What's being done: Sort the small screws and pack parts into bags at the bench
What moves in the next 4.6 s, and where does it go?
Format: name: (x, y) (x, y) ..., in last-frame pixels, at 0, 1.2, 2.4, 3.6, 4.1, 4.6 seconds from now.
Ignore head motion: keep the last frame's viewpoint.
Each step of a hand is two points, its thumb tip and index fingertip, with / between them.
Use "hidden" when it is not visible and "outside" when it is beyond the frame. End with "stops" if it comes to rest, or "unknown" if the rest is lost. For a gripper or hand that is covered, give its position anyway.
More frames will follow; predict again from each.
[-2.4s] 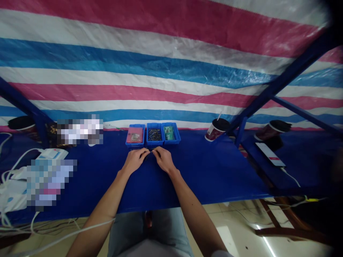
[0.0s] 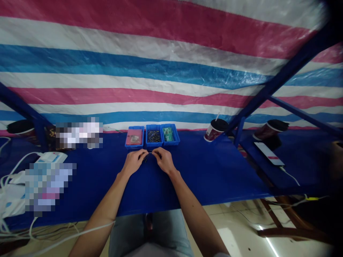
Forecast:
right hand: (154, 153)/(152, 154) (152, 155)/(150, 155) (153, 154)/(151, 155) (153, 152)/(155, 158) (154, 151)/(159, 160) (153, 154)/(151, 154)

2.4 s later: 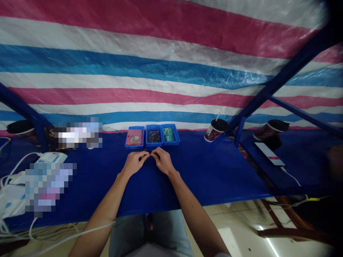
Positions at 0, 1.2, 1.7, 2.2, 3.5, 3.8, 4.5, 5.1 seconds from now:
small thin screw: (150, 154) (151, 154) (152, 154) (150, 154) (156, 142) hidden hidden hidden
left hand: (149, 156)/(150, 155) (149, 155)/(150, 154) (149, 155)/(150, 155) (148, 155)/(149, 154) (142, 149)/(142, 149) (143, 150)/(144, 149) (146, 152)/(148, 149) (147, 154)/(149, 154)
right hand: (153, 154)/(151, 155) (153, 152)/(155, 159) (154, 151)/(159, 160) (153, 154)/(151, 154) (158, 141)/(157, 140) (158, 151)/(155, 149) (157, 151)/(155, 150) (152, 153)/(150, 152)

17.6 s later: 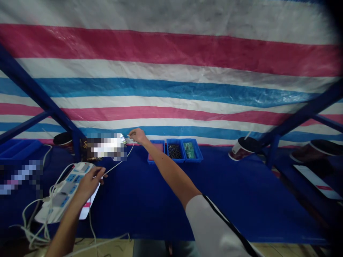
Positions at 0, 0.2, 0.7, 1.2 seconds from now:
white charging cable: (110, 171) (109, 173) (115, 184) (120, 187)
left hand: (107, 169)/(104, 170) (109, 170)/(102, 166) (113, 163)/(88, 156) (107, 158)/(97, 148)

